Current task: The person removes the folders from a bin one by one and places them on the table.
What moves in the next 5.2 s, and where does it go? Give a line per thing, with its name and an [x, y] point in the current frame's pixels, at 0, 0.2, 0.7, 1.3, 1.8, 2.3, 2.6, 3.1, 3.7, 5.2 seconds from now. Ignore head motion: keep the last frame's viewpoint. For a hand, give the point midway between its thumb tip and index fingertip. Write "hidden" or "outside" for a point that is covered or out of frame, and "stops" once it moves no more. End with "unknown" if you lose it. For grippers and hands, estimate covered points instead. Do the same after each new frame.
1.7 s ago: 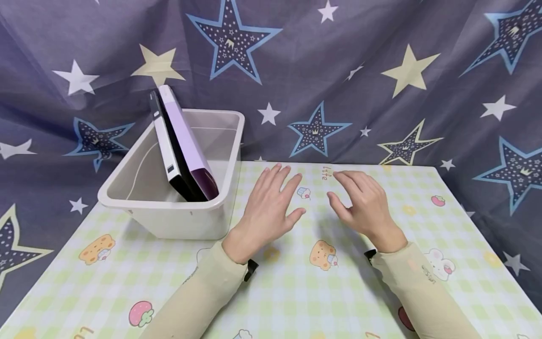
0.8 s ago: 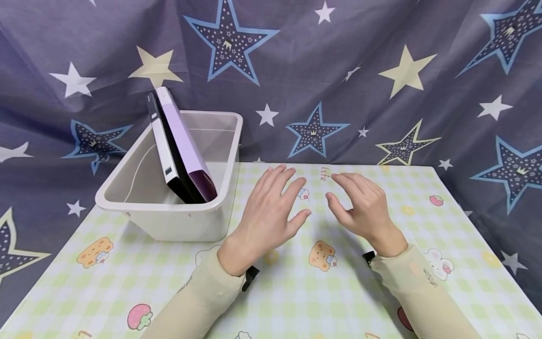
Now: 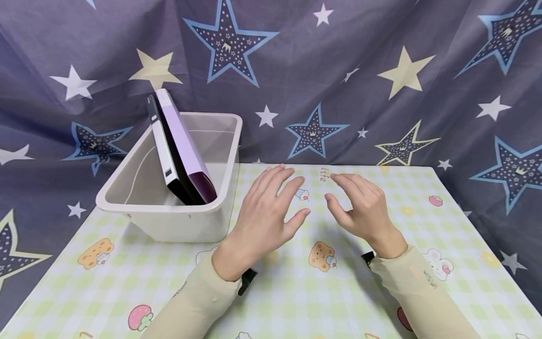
left hand: [298, 195] [295, 195] [288, 194] [276, 195] [268, 193] [257, 192] [247, 189] [227, 185] [179, 169] [145, 170]
right hand: [324, 185] [323, 184] [321, 185] [311, 183] [305, 182] [302, 181] [299, 181] [294, 180] [289, 177] [266, 157]

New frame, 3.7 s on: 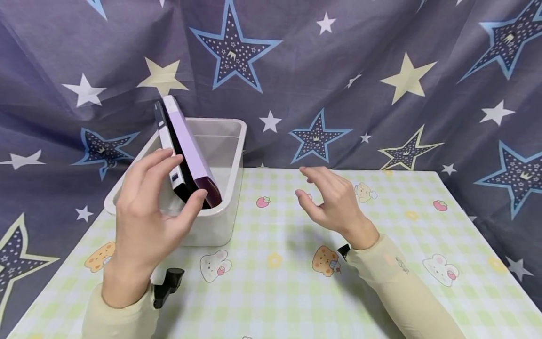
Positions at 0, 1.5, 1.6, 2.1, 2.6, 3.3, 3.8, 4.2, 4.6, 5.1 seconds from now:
left hand: [186, 173] [152, 174] [151, 175] [144, 179] [141, 182] [125, 185] [128, 187] stops
right hand: [293, 181] [270, 162] [268, 160] [260, 157] [254, 150] [249, 147] [244, 143] [243, 142] [235, 140] [217, 140]

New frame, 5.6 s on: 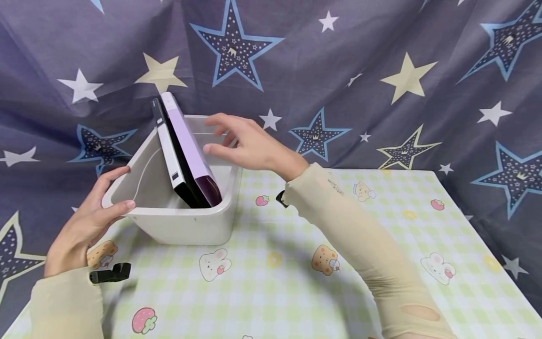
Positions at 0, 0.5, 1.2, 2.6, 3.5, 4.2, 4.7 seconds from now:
light purple folder: [191, 153] [191, 153] [191, 152] [200, 143] [203, 157] stops
right hand: [200, 137] [190, 140] [178, 150] [183, 148] [192, 144] [190, 139] [195, 138]

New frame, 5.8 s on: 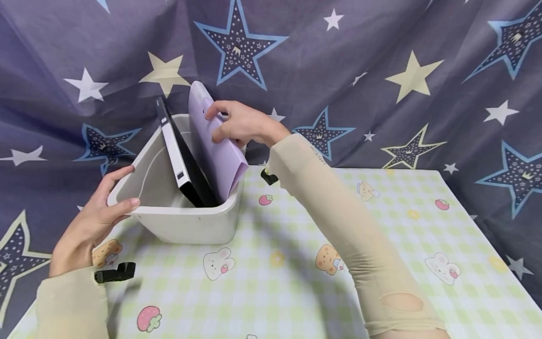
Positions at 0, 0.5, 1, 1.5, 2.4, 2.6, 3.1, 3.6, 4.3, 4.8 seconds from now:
light purple folder: [213, 148] [214, 148] [214, 147] [214, 145] [221, 137] [223, 136] [226, 136] [230, 134] [239, 133] [247, 132]
right hand: [205, 132] [206, 132] [206, 131] [206, 127] [221, 109] [226, 108] [234, 108] [243, 106] [255, 103] [264, 105]

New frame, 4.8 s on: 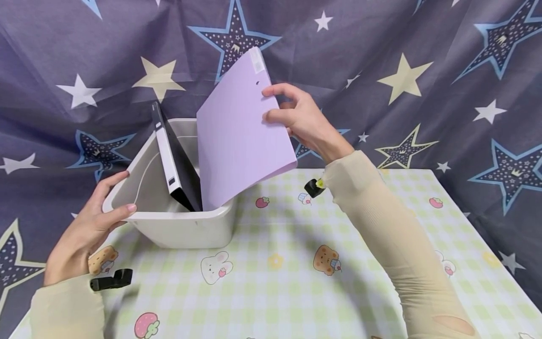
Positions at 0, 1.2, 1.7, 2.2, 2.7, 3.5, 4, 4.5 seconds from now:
light purple folder: [241, 135] [255, 142] [261, 144] [266, 146] [276, 152] [291, 159] [303, 164] [310, 171]
right hand: [258, 107] [286, 120] [298, 128] [307, 133] [320, 140] [336, 150] [349, 155] [354, 161]

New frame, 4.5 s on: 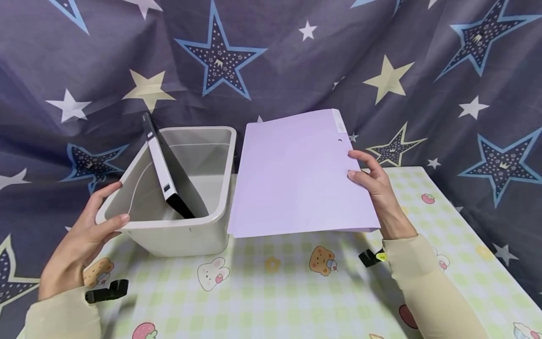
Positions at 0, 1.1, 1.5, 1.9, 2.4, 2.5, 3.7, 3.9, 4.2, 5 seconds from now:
light purple folder: [300, 174] [296, 186] [295, 189] [292, 193] [289, 198] [289, 198] [283, 210] [283, 210] [282, 212] [282, 215]
right hand: [342, 162] [335, 171] [333, 173] [329, 176] [323, 181] [322, 181] [313, 189] [311, 191] [310, 192] [310, 198]

